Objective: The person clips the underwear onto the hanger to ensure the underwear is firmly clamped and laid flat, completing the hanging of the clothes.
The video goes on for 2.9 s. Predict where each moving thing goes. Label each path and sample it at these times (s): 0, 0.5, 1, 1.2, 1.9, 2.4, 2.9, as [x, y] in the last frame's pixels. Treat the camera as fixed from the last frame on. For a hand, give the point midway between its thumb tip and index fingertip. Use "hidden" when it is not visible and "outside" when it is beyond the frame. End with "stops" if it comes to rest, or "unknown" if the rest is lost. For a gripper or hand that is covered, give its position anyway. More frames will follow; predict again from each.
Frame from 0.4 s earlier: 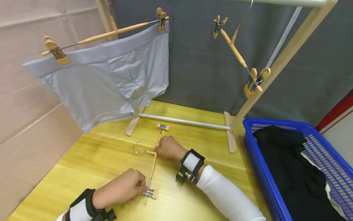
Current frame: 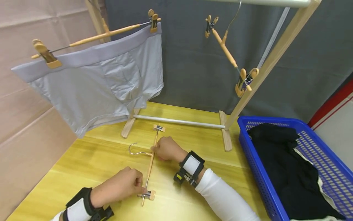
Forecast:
wooden clip hanger: [152, 156] [161, 153] stops
left hand: [144, 193] [168, 155] [216, 139] [239, 136] [269, 137] [270, 138] unknown
right hand: [157, 154] [180, 162] [207, 174] [226, 171] [291, 167] [308, 159] unknown

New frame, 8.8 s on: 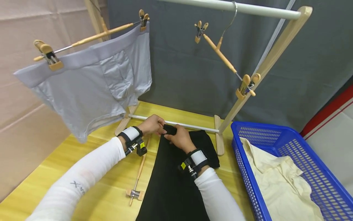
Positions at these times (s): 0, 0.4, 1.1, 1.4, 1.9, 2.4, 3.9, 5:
black underwear: [175, 176] [175, 176] [174, 176] [173, 175] [173, 176] [173, 176] [174, 174] [183, 158]
left hand: [167, 132] [156, 125] [155, 127] [157, 127] [156, 128] [158, 128] [158, 128] [148, 142]
right hand: [171, 130] [171, 131] [170, 132] [170, 132] [171, 133] [172, 133] [174, 128] [151, 179]

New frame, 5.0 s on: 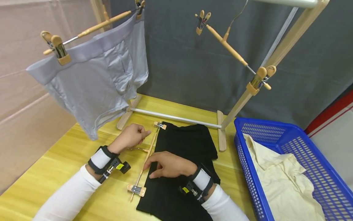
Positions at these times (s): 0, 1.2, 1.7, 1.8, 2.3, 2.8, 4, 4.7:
wooden clip hanger: [149, 152] [152, 154] [156, 148] [158, 146] [157, 145] [159, 145] stops
black underwear: [182, 157] [186, 161] [190, 161] [190, 159] [189, 159] [191, 159] [191, 160] [188, 163]
left hand: [147, 138] [132, 191] [136, 183] [137, 178] stops
right hand: [148, 176] [154, 193] [154, 187] [154, 184] [155, 180] [154, 182] [150, 176] [145, 175]

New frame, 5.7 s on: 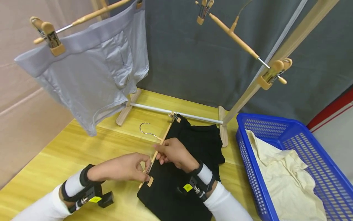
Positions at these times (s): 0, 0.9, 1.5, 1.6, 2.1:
wooden clip hanger: [162, 142] [173, 104] [167, 76] [165, 73] hidden
black underwear: [186, 175] [165, 155] [156, 136] [154, 134] hidden
left hand: [148, 179] [158, 145] [158, 121] [156, 117] unknown
right hand: [156, 152] [168, 114] [163, 86] [161, 82] unknown

